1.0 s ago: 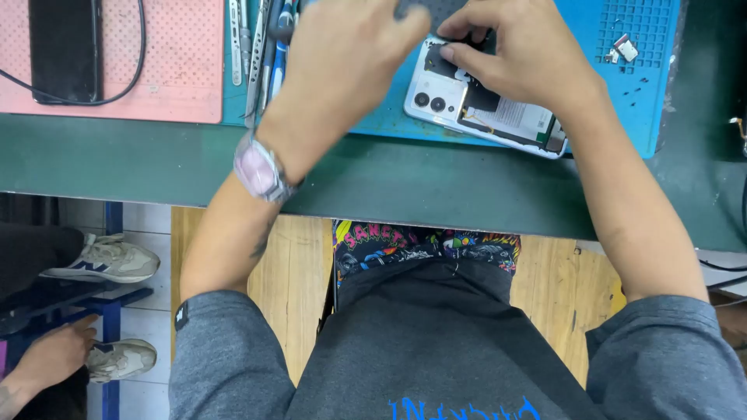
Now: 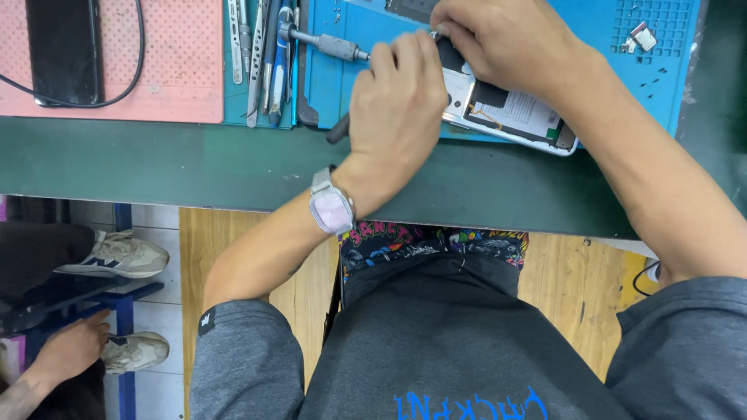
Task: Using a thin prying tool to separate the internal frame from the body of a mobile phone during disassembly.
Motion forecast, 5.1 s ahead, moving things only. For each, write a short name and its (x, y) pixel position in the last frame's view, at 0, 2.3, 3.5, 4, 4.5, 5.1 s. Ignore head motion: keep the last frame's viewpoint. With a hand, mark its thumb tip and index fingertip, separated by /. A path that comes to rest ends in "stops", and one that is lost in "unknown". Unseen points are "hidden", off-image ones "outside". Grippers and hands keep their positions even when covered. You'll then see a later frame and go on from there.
opened light blue phone: (500, 98) (507, 91) (494, 98) (495, 93) (497, 88) (465, 102)
thin prying tool with black handle: (383, 86) (348, 98) (343, 105) (411, 129) (377, 107) (372, 60)
left hand: (409, 54)/(413, 70) (368, 88)/(391, 50) (359, 102)/(388, 67) (449, 116)/(453, 71) (422, 157)/(449, 54) (433, 105)/(445, 54)

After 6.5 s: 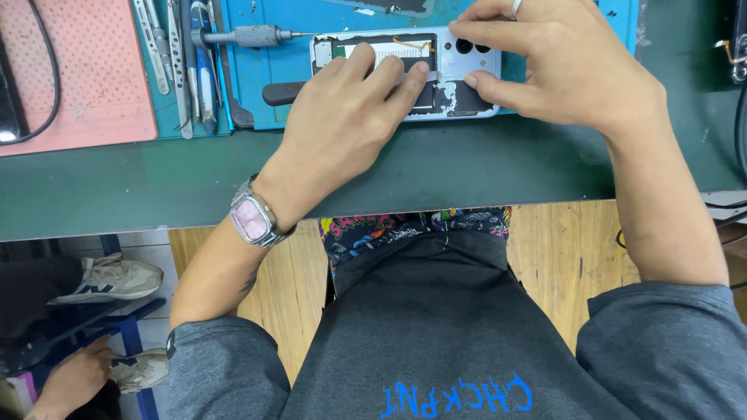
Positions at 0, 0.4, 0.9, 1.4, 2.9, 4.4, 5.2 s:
thin prying tool with black handle: (356, 85) (358, 93) (358, 99) (363, 102) (354, 87) (346, 12) outside
left hand: (393, 85)/(418, 65) (393, 88)/(418, 65) (390, 87)/(415, 65) (395, 86)/(421, 63) (386, 80)/(415, 65) (402, 15)/(418, 23) (412, 6)/(422, 17)
right hand: (470, 71)/(455, 26) (474, 73)/(457, 29) (480, 74)/(457, 29) (477, 78)/(456, 31) (475, 82)/(456, 33) (497, 97)/(511, 27) (467, 120)/(491, 55)

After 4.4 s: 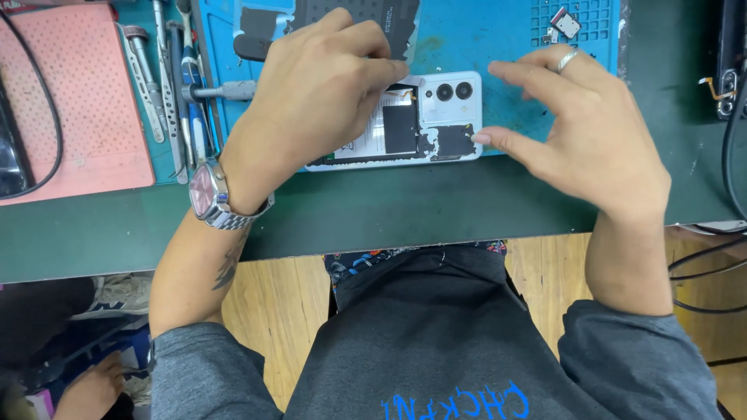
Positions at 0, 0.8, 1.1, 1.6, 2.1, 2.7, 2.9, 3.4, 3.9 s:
thin prying tool with black handle: (329, 64) (349, 40) stops
left hand: (383, 65)/(400, 70) (395, 53)/(406, 61) (395, 65)/(409, 64) (401, 68)/(407, 69) (406, 64)/(410, 69) (407, 53)/(393, 76) (404, 61)/(403, 69) (412, 57)/(406, 68) (409, 55)/(409, 59)
right hand: (482, 138)/(493, 70) (453, 160)/(474, 98) stops

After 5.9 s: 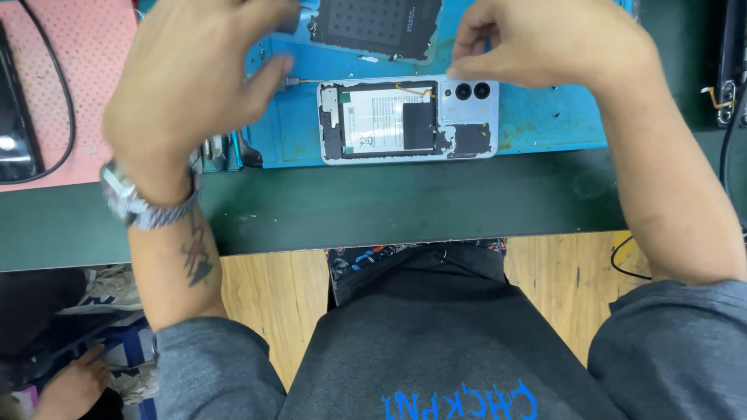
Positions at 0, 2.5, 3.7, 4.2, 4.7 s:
thin prying tool with black handle: hidden (371, 31) (354, 94) stops
gray precision screwdriver: (268, 84) hidden (281, 99) stops
right hand: (455, 70)/(476, 67) (474, 26)/(474, 50) (460, 103)/(461, 69) stops

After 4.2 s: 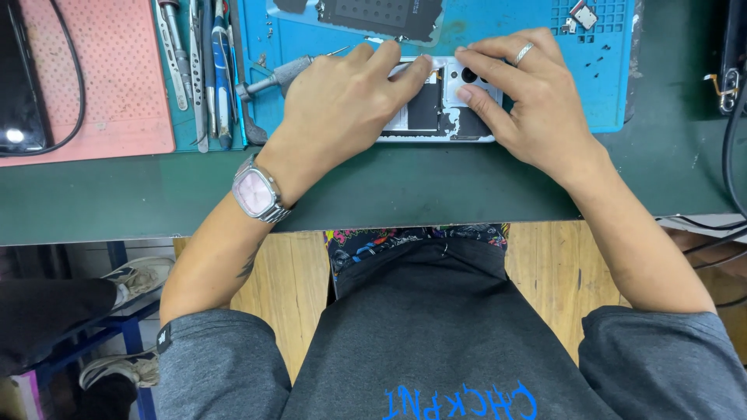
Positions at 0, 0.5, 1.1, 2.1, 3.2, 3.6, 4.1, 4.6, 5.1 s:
thin prying tool with black handle: (356, 75) (359, 71) (363, 68) (359, 54) (364, 43) (358, 46) (356, 47) (360, 62) (367, 60)
left hand: (396, 78)/(422, 57) (389, 73)/(417, 58) (396, 68)/(424, 56) (395, 57)/(412, 57) (415, 52)/(429, 51) (396, 42)/(418, 49) (403, 45)/(404, 60) (395, 55)/(424, 60) (426, 58)/(432, 58)

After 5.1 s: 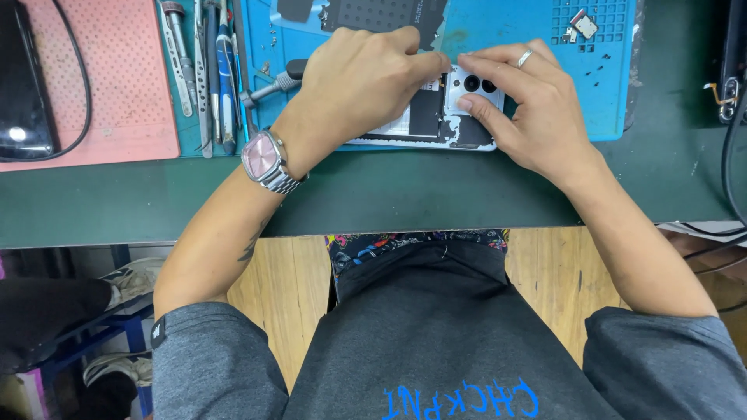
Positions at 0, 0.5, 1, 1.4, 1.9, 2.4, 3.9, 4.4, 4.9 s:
thin prying tool with black handle: (370, 68) (372, 67) (364, 42) (368, 44) (382, 48) (366, 41) (381, 119) (364, 57) (364, 47)
left hand: (428, 66)/(435, 66) (432, 58)/(427, 71) (421, 45)/(410, 55) (410, 54)/(408, 68) (431, 61)/(431, 67) (413, 56)/(409, 71) (430, 136)/(444, 119) (408, 58)/(409, 77) (421, 50)/(412, 70)
right hand: (459, 98)/(462, 61) (457, 97)/(462, 58) (459, 99)/(467, 55) (458, 98)/(465, 55) (458, 98)/(466, 57) (458, 99)/(467, 55) (479, 61)/(479, 63) (486, 87)/(473, 57) (465, 118)/(461, 65)

